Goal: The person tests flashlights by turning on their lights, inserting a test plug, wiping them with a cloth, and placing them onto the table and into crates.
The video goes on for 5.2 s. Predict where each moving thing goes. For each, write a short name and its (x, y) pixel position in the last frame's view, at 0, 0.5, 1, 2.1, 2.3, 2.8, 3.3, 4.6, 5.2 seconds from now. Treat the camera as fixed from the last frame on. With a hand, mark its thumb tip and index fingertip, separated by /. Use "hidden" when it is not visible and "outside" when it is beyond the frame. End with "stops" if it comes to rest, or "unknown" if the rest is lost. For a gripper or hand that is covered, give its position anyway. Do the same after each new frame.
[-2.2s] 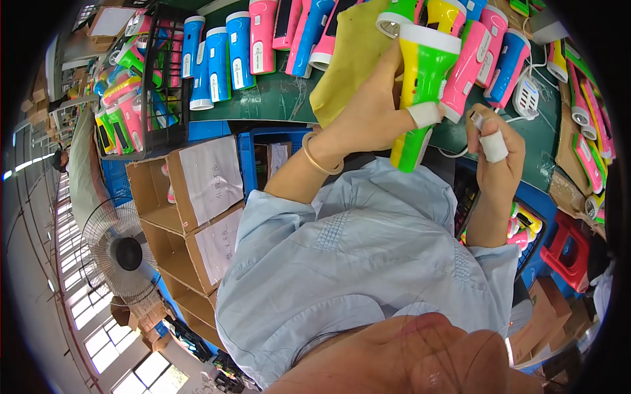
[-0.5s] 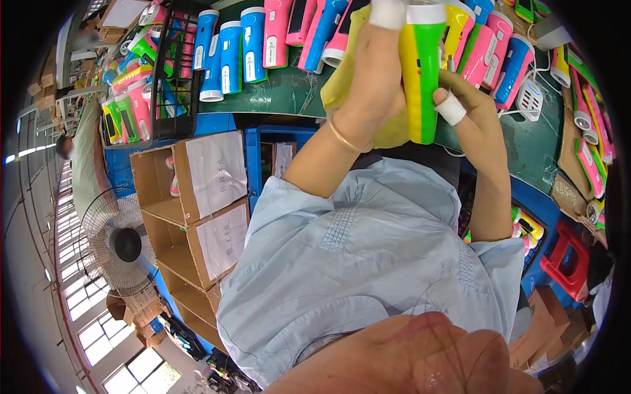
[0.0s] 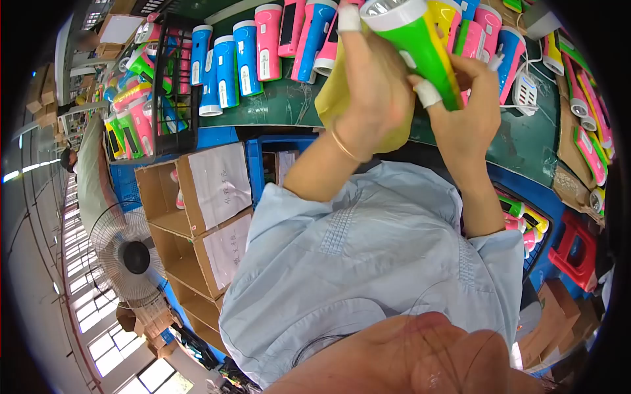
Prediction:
green and yellow flashlight: (419, 51) (427, 63) (549, 88) hidden hidden hidden hidden hidden hidden
green and pink flashlight: (394, 17) (394, 17) (394, 17) outside outside (569, 195) (428, 81) (435, 154) (411, 113)
white test plug with cable: (494, 64) (518, 74) (535, 82) (477, 88) (492, 99) (483, 111) (472, 125) hidden (467, 89)
left hand: (334, 2)/(415, 7) outside/(444, 19) outside/(447, 6) (385, 7)/outside outside (396, 40)/outside (437, 48)/(447, 51) (464, 168)/(464, 144) (439, 95)/(437, 90)
right hand: (418, 78)/(453, 59) (441, 86)/(432, 69) (563, 99)/(537, 94) (475, 88)/(477, 70) (492, 94)/(482, 81) (482, 144)/(493, 110) (470, 122)/(453, 106) (461, 99)/(449, 95) (473, 93)/(461, 91)

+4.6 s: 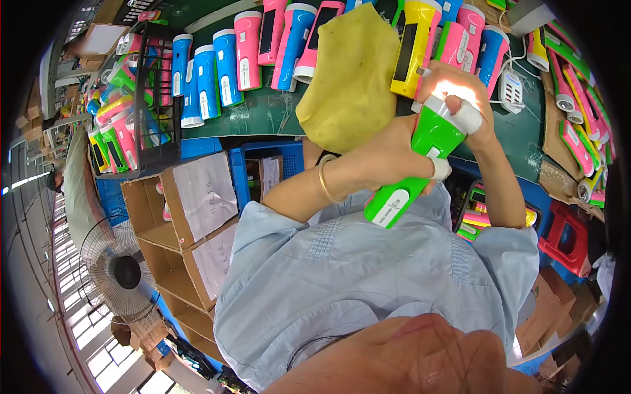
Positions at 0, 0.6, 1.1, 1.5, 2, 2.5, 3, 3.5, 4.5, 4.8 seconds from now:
green and pink flashlight: (418, 161) (392, 120) (389, 121) (342, 24) (376, 76) (394, 76) (362, 76) (408, 133) (405, 101) (412, 87)
white test plug with cable: hidden (450, 92) (454, 123) (457, 93) (398, 99) (416, 107) (444, 159) (453, 122) (430, 100) (437, 93)
left hand: (447, 173)/(447, 148) (421, 102)/(419, 95) (395, 90)/(407, 90) outside (387, 36)/(399, 37) (385, 40)/(406, 41) (301, 36)/(365, 33) (416, 164)/(403, 98) (426, 116)/(407, 67) (438, 105)/(408, 51)
right hand: (444, 105)/(431, 100) (456, 97)/(444, 95) (454, 129)/(445, 116) (458, 99)/(456, 88) (410, 100)/(405, 89) (427, 117)/(427, 107) (411, 194)/(402, 193) (434, 135)/(437, 110) (434, 110)/(437, 111) (437, 98)/(440, 101)

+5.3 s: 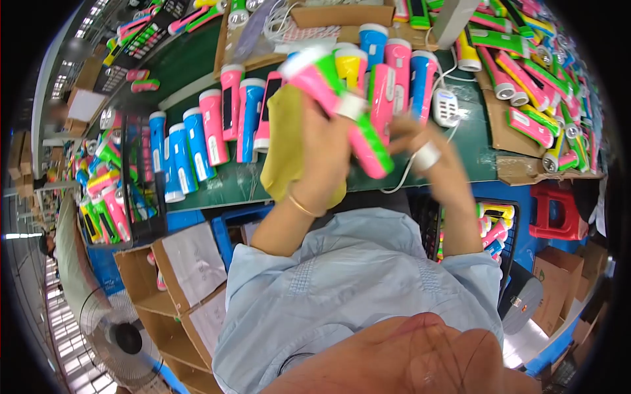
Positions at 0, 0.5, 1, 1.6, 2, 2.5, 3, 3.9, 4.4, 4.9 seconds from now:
green and pink flashlight: (340, 110) (434, 79) (472, 90) hidden hidden hidden hidden hidden hidden hidden
pink and green flashlight: (145, 86) (145, 86) (145, 86) (145, 86) (144, 81) (153, 65) (379, 164) (317, 130) (279, 108) (291, 102)
white test plug with cable: (427, 89) (466, 59) (453, 87) (434, 123) (420, 148) (415, 139) (410, 137) (400, 132) (413, 112) (391, 125)
left hand: (350, 91)/(337, 83) (421, 110)/(415, 66) (378, 126)/(376, 97) (252, 85)/(236, 67) (169, 72)/(157, 72) (151, 69)/(156, 64) (371, 198)/(403, 188) (324, 86)/(348, 95) (299, 67)/(242, 52) (302, 63)/(292, 56)
right hand: (409, 143)/(394, 128) (464, 61)/(480, 62) (463, 100)/(476, 91) (457, 106)/(457, 95) (422, 145)/(420, 143) (414, 142)/(412, 139) (395, 167)/(384, 152) (372, 158)/(384, 128) (411, 118)/(411, 101) (393, 130)/(384, 123)

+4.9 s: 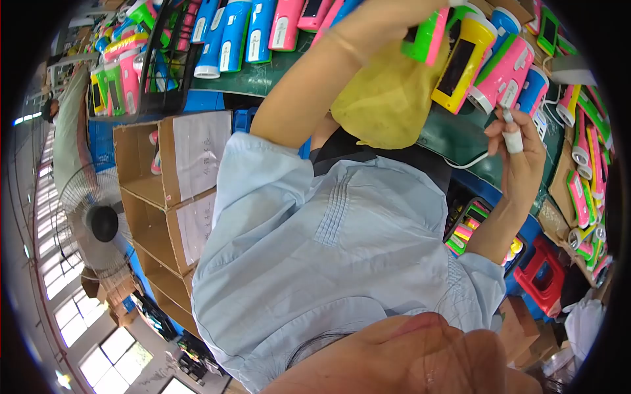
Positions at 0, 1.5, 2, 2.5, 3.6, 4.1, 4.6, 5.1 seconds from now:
pink and green flashlight: (430, 25) (476, 109) (461, 90) (461, 100) hidden hidden hidden hidden
white test plug with cable: (507, 115) (470, 139) (491, 128) (473, 101) hidden (489, 145) (492, 127) (493, 127)
left hand: outside (465, 115)/(476, 87) (468, 96)/(459, 62) (463, 119)/(457, 71) unknown
right hand: (507, 122)/(499, 108) (443, 141)/(458, 126) (489, 133)/(476, 128) (480, 112)/(473, 111) unknown

